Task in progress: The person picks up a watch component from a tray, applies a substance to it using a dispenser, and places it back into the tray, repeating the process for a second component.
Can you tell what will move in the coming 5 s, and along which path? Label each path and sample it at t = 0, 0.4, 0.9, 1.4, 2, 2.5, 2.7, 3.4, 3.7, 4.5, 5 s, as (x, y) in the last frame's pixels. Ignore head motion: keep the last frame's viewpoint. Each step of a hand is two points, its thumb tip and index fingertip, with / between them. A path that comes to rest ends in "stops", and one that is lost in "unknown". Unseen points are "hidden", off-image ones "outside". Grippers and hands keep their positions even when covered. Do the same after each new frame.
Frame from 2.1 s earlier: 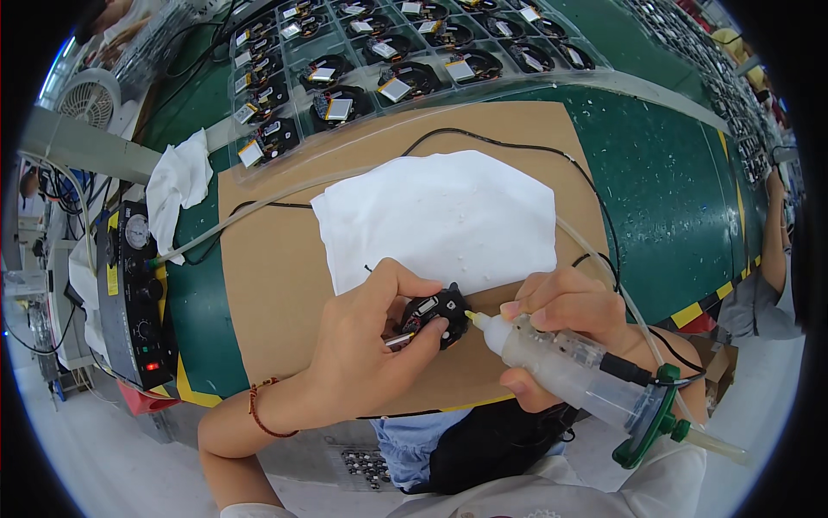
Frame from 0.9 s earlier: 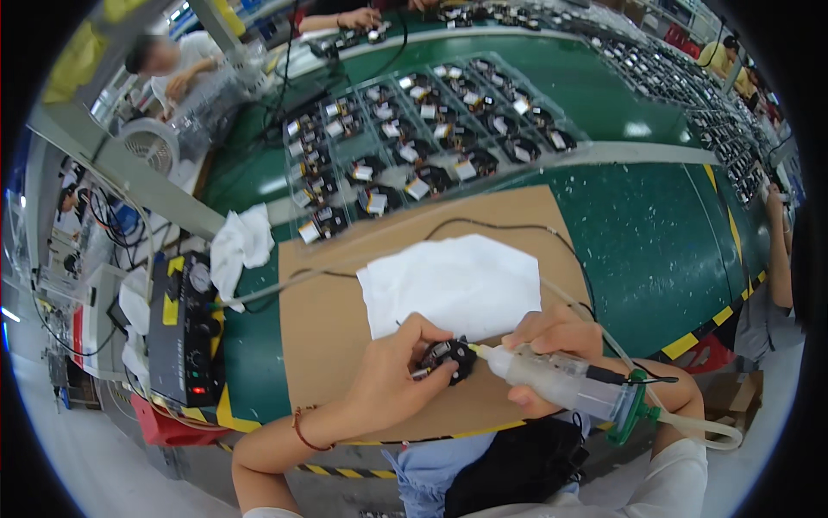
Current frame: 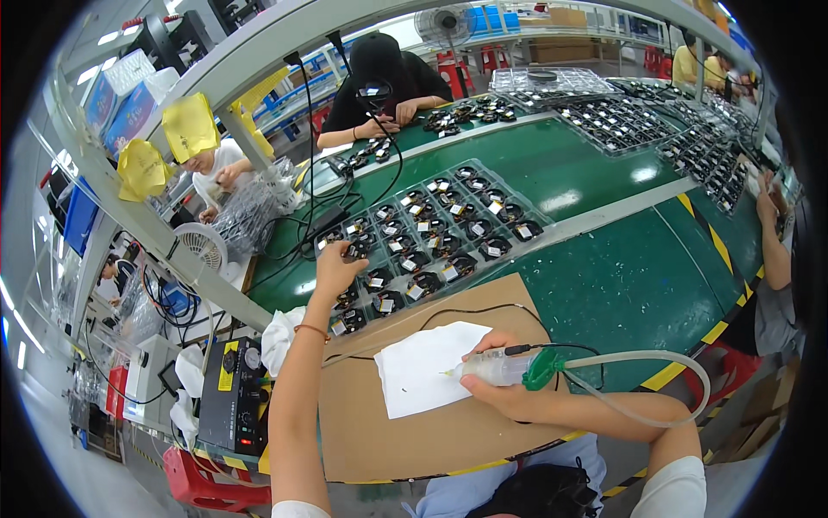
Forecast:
glue dispenser syringe with green cap: (502, 369) (497, 370) (492, 372) (492, 369) (511, 364) (522, 395) (512, 416) (494, 452) stops
round black watch component with battery: (376, 278) (376, 278) (380, 275) (368, 264) (445, 412) (445, 418) (449, 420) (459, 417) stops
left hand: (360, 265)/(348, 244) (378, 272)/(360, 268) (376, 279)/(361, 273) (368, 271)/(365, 265) (450, 415)/(453, 403) (452, 442)/(456, 399) stops
right hand: (462, 383)/(480, 352) (458, 386)/(475, 354) (457, 389)/(472, 358) (455, 388)/(470, 358) (469, 375)/(483, 345) (487, 422)/(498, 373) (473, 444)/(490, 392) (466, 463)/(474, 431) stops

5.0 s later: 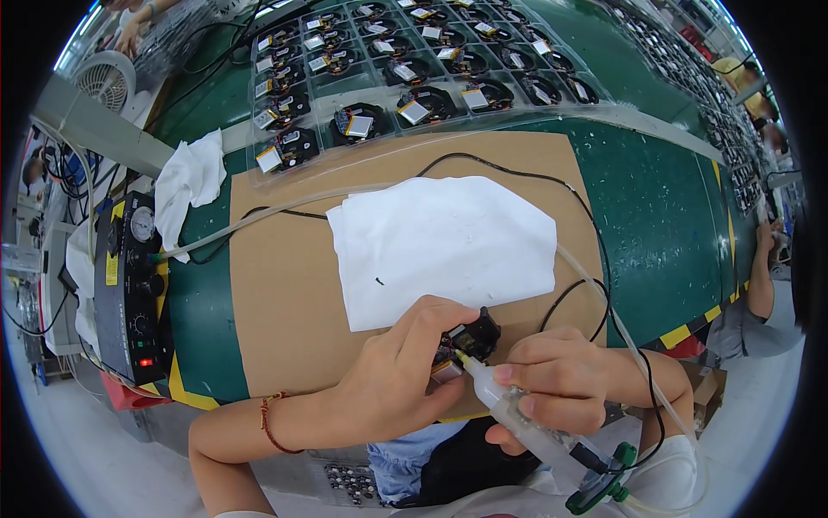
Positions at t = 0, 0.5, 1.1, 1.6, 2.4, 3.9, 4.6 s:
glue dispenser syringe with green cap: (538, 430) (526, 432) (518, 431) (527, 431) (544, 428) (557, 413) (570, 405)
left hand: (451, 374)/(470, 312) (468, 378)/(460, 306) (474, 383)/(459, 305) (469, 381)/(457, 305) (469, 380)/(459, 305) (452, 378)/(460, 311) (448, 376)/(457, 310)
right hand: (484, 433)/(526, 406) (475, 433)/(525, 415) (470, 431)/(516, 422) (476, 436)/(524, 418) (487, 426)/(528, 400) (497, 419)/(535, 378) (502, 418)/(535, 370)

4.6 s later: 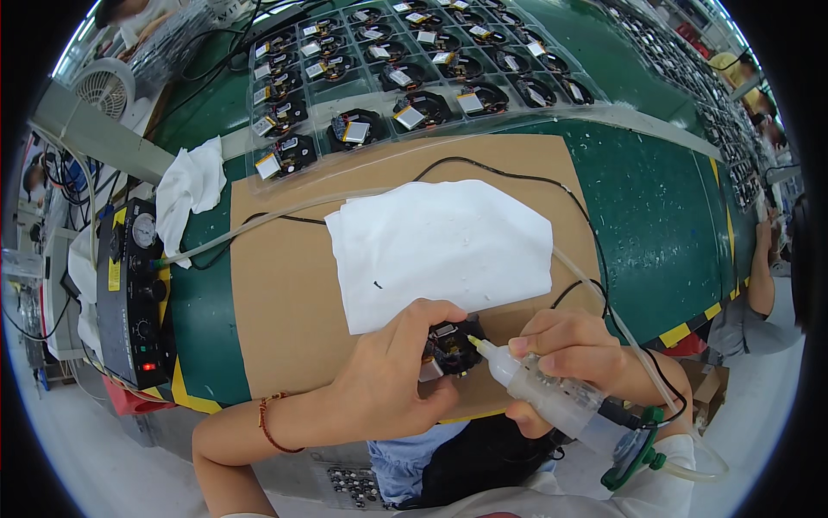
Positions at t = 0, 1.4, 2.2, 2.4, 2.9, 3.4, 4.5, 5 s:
glue dispenser syringe with green cap: (567, 404) (565, 402) (582, 371) (580, 373) (574, 373) (577, 372) (589, 378) (565, 414)
round black watch component with battery: (452, 347) (454, 348) (457, 354) (456, 356) (453, 355) (454, 354) (445, 341) (438, 333)
left hand: (447, 377)/(454, 312) (445, 376)/(462, 314) (436, 378)/(468, 320) (436, 376)/(468, 321) (437, 376)/(469, 321) (437, 378)/(466, 319) (452, 367)/(455, 308) (443, 343)/(437, 304)
right hand: (499, 417)/(531, 370) (499, 416)/(533, 364) (508, 407)/(557, 323) (501, 406)/(553, 325) (496, 408)/(542, 323) (503, 409)/(544, 324) (523, 421)/(581, 339) (502, 428)/(527, 378)

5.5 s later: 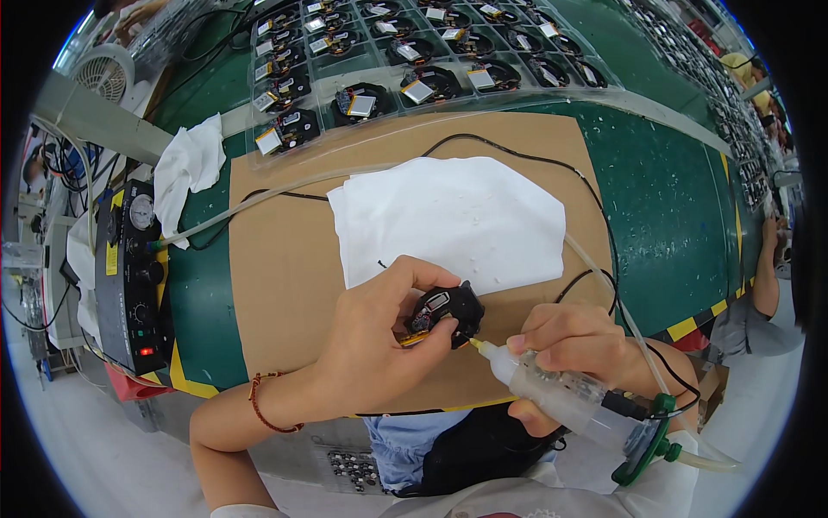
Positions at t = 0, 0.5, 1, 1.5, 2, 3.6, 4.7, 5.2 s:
right hand: (503, 410)/(535, 364) (499, 411)/(533, 363) (501, 412)/(533, 363) (503, 408)/(543, 358) (503, 406)/(541, 353) (500, 400)/(532, 354) (500, 395)/(537, 343) (502, 394)/(539, 345)

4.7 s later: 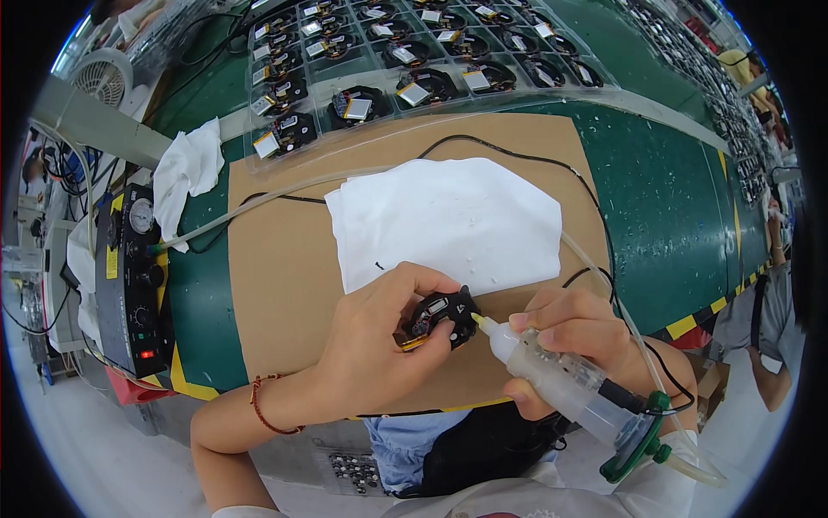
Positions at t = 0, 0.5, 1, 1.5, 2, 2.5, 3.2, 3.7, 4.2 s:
glue dispenser syringe with green cap: (567, 388) (566, 390) (629, 315) (587, 269) (577, 264) (560, 252) (547, 243) (515, 289) (560, 292)
round black watch component with battery: (440, 319) (440, 321) (424, 292) (312, 57) (345, 69) (341, 74) stops
round black watch component with battery: (357, 106) (357, 106) (357, 106) (357, 106) (357, 106) (347, 114) (489, 290) (483, 315) (477, 337)
left hand: (448, 327)/(445, 290) (447, 328)/(444, 292) (422, 299)/(424, 249) (330, 85)/(314, 56) (347, 97)/(329, 74) (337, 115)/(308, 105) (416, 239)/(429, 215) (429, 274)/(445, 269) (450, 310)/(454, 276)
right hand: (498, 395)/(534, 344) (499, 395)/(536, 345) (563, 306)/(615, 251) (525, 269)/(556, 226) (514, 265)/(555, 223) (496, 256)/(539, 213) (507, 248)/(512, 190) (472, 296)/(487, 237) (509, 260)/(544, 219)

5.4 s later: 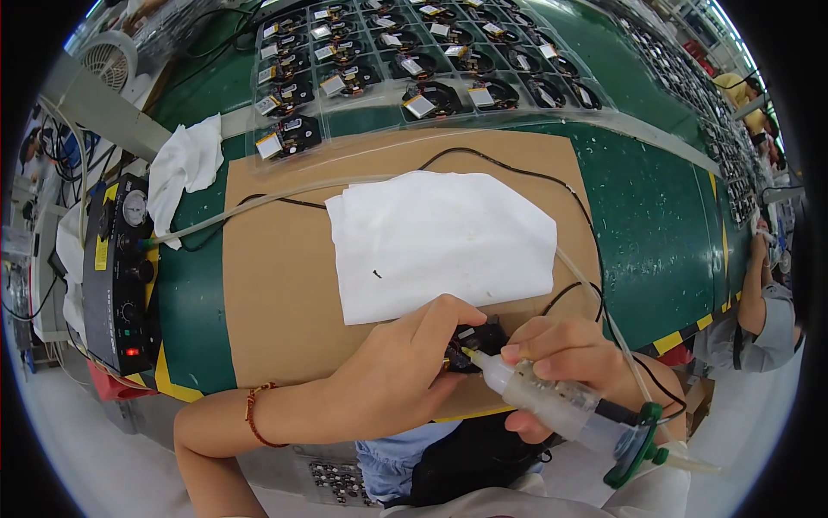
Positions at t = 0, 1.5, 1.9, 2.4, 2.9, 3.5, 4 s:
glue dispenser syringe with green cap: (564, 408) (532, 429) (528, 429) (531, 428) (540, 425) (567, 401) (584, 374)
left hand: (455, 374)/(471, 318) (464, 375)/(458, 315) stops
right hand: (500, 426)/(529, 372) (482, 428)/(524, 408) (482, 425)/(522, 413) (483, 428)/(524, 411) (487, 430)/(530, 397) (502, 423)/(539, 363) (513, 415)/(564, 332)

